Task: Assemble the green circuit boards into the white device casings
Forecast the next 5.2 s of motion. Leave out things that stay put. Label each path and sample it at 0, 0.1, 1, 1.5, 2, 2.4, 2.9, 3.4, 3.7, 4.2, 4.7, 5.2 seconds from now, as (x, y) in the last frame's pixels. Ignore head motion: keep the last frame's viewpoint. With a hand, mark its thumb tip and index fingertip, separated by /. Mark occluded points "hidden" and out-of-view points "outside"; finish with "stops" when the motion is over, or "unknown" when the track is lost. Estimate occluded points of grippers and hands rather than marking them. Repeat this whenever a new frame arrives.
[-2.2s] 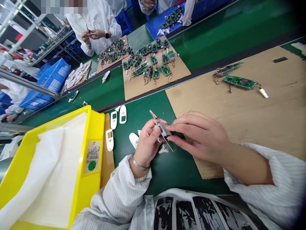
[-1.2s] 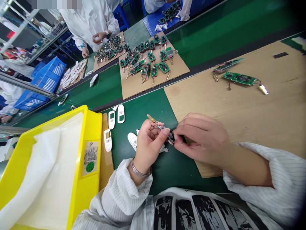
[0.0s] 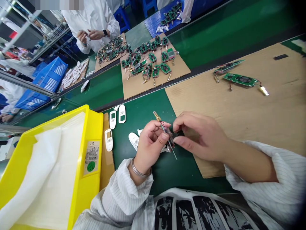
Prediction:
green circuit board with display: (169, 141) (170, 140) (167, 139) (166, 136) (169, 135) (169, 135) (161, 130) (154, 128) (138, 123) (151, 133) (151, 130) (151, 130)
white plastic probe tip: (164, 150) (164, 150) (164, 150) (164, 150) (164, 150) (164, 150) (164, 150) (163, 150) (162, 150) (177, 118) (178, 114) (180, 113)
clear protective film: hidden hidden hidden (168, 131) (173, 123) (171, 122) (155, 133) (140, 142) (132, 147) (137, 156) hidden hidden
left hand: (170, 133)/(167, 127) (171, 133)/(168, 127) (176, 139)/(164, 127) (175, 138)/(163, 126) (165, 133)/(168, 120) (165, 134)/(170, 120) (158, 120)/(158, 116) (146, 116)/(148, 115) (131, 114)/(136, 110) (148, 124)/(157, 117) (163, 130)/(159, 119) (160, 129)/(157, 118)
right hand: (173, 135)/(176, 134) (170, 140)/(177, 136) (172, 129)/(175, 137) (171, 131)/(174, 135) (175, 120)/(178, 125) (176, 114)/(179, 122) (175, 136)/(169, 137) (156, 166)/(145, 156) (164, 150)/(162, 146) (176, 119)/(172, 117) (177, 117)/(177, 110) (179, 116)/(178, 111)

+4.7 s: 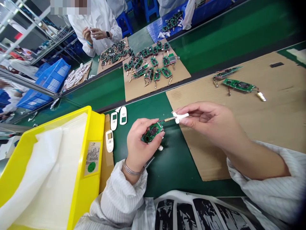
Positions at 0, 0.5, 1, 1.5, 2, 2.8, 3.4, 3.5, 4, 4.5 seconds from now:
green circuit board with display: (153, 132) (152, 132) (157, 133) (162, 134) (163, 136) (163, 136) (163, 136) (163, 136) (162, 135) (162, 132)
white plastic probe tip: (179, 117) (181, 116) (176, 122) (175, 128) (173, 126) (174, 129) (173, 128) (173, 128) (175, 129) (178, 125)
left hand: (164, 132)/(160, 121) (161, 131)/(159, 120) (165, 134)/(163, 122) (166, 136)/(167, 125) (167, 136)/(167, 129) (170, 136)/(169, 130) (171, 137)/(168, 132) (171, 137)/(167, 132) (175, 140)/(164, 127) (123, 116)/(120, 117)
right hand: (178, 119)/(178, 114) (180, 119)/(178, 114) (175, 123)/(174, 120) (173, 127)/(171, 126) (173, 125)/(170, 124) (174, 129)/(171, 129) (175, 126)/(169, 128) (175, 127)/(168, 128) (172, 132)/(164, 127) (174, 128)/(169, 123)

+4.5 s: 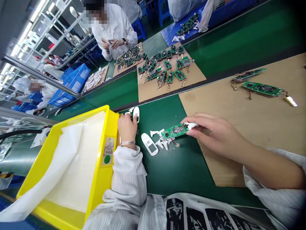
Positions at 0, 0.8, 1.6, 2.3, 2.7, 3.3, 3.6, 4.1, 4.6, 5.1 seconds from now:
green circuit board with display: (175, 132) (176, 128) (184, 116) (177, 134) (178, 135) (178, 132) (178, 135) (178, 136) (176, 141) (177, 142)
white plastic probe tip: (191, 126) (193, 122) (205, 112) (188, 129) (187, 129) (188, 126) (187, 129) (190, 131) (191, 142) (191, 142)
white device casing with window: (150, 144) (150, 144) (150, 132) (171, 137) (173, 137) (175, 131) (176, 132) (179, 131) (181, 137) (181, 138)
white device casing with window: (136, 114) (142, 112) (145, 111) stops
left hand: (136, 115)/(133, 116) (141, 116)/(137, 111) (149, 134)/(149, 135) (171, 129)/(180, 129) (176, 132)/(181, 132) (181, 134)/(182, 124) (182, 137)/(183, 126) (180, 140)/(186, 130) (182, 145)/(187, 136) (184, 146)/(188, 137)
right hand: (187, 128)/(181, 124) (190, 125)/(184, 122) (200, 116)/(194, 109) (189, 131)/(180, 128) (190, 130)/(179, 129) (190, 128)/(179, 123) (189, 130)/(183, 130) (187, 136)/(188, 130) (189, 142)/(188, 139) (191, 142)/(192, 141)

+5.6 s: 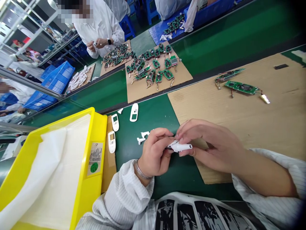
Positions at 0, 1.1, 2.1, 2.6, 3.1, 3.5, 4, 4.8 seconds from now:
green circuit board with display: hidden (158, 137) (166, 134) (168, 135) (169, 137) (167, 137) (154, 134) (152, 132)
white plastic probe tip: (182, 147) (149, 124) (153, 122) (154, 123) (155, 124) (154, 122) (143, 120) (141, 119)
white device casing with window: (171, 144) (159, 136) (166, 135) (169, 136) (171, 139) (169, 139) (157, 137) (154, 135)
clear protective film: hidden (156, 165) (164, 162) (165, 165) (165, 164) (160, 162) (150, 159) (148, 157)
left hand: (172, 149)/(176, 141) (151, 132)/(153, 128) (157, 126)/(154, 127) (159, 128)/(156, 129) (160, 127)/(158, 128) (155, 124)/(156, 127) (144, 122)/(146, 124) (143, 121)/(144, 124)
right hand: (179, 148)/(183, 146) (177, 135)/(170, 134) (167, 142)/(167, 143) (170, 141)/(171, 148) (173, 138)/(174, 150) (174, 132)/(175, 145) (192, 144)/(176, 120) (190, 145)/(194, 149)

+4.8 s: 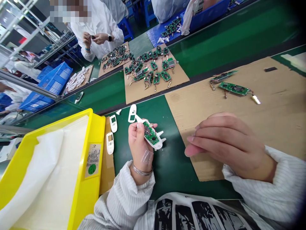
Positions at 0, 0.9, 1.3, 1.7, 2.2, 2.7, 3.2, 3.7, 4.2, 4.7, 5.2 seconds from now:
green circuit board with display: (150, 133) (159, 134) (162, 134) (165, 139) hidden hidden hidden hidden hidden hidden (113, 106)
white plastic probe tip: (139, 119) (151, 122) (154, 123) (155, 123) (152, 119) (157, 122) (160, 124) (162, 126) (170, 129) (170, 129) (103, 98)
white device casing with window: (152, 135) (158, 132) (161, 132) (163, 133) (161, 138) (164, 141) (167, 142) (169, 147) (172, 151) (171, 149) (113, 106)
clear protective film: (146, 157) (157, 161) (162, 152) (167, 142) (173, 130) (167, 134) (167, 136) hidden hidden hidden hidden
left hand: (141, 121)/(142, 125) (153, 124)/(152, 126) (158, 126)/(154, 127) (160, 126)/(155, 127) (155, 124)/(159, 120) (161, 128)/(165, 123) (163, 128)/(169, 124) (166, 133)/(171, 129) (173, 137)/(179, 137) (171, 135)/(178, 135) (107, 98)/(109, 96)
right hand: (186, 144)/(190, 148) (163, 158)/(159, 159) (164, 159)/(163, 160) (169, 163)/(163, 165) (175, 128)/(174, 127) (170, 133)/(172, 137) (169, 134)/(170, 138) (169, 135)/(169, 127) (166, 144)/(169, 129) (166, 152)/(162, 131) (171, 133)/(166, 126)

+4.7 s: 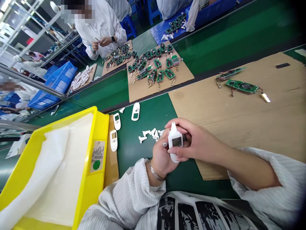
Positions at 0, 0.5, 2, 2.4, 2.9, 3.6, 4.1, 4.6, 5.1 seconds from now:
green circuit board with display: hidden (117, 104) (80, 107) (80, 107) (80, 107) hidden hidden hidden hidden
white plastic probe tip: (174, 127) (107, 96) hidden hidden hidden hidden hidden hidden hidden
white device casing with window: (175, 145) (117, 104) (80, 107) (80, 107) (80, 107) hidden hidden hidden hidden
white device casing with window: (136, 111) (136, 111) (160, 139) (162, 150) (159, 133) (166, 134) (158, 131) (162, 132) (162, 132)
left hand: (175, 133)/(182, 133) (111, 96)/(112, 94) (168, 144)/(161, 126) (178, 163)/(156, 141) (151, 128)/(161, 120) (160, 131)/(168, 124) (162, 132)/(165, 124) (163, 136)/(166, 127) (164, 135)/(166, 127)
right hand: (170, 149)/(165, 128) (175, 131)/(170, 123) (172, 135)/(164, 137) (172, 154)/(172, 153) (166, 135)/(168, 131) (172, 135)/(166, 137) (173, 132)/(165, 122) (167, 136)/(160, 121) (168, 137)/(161, 138)

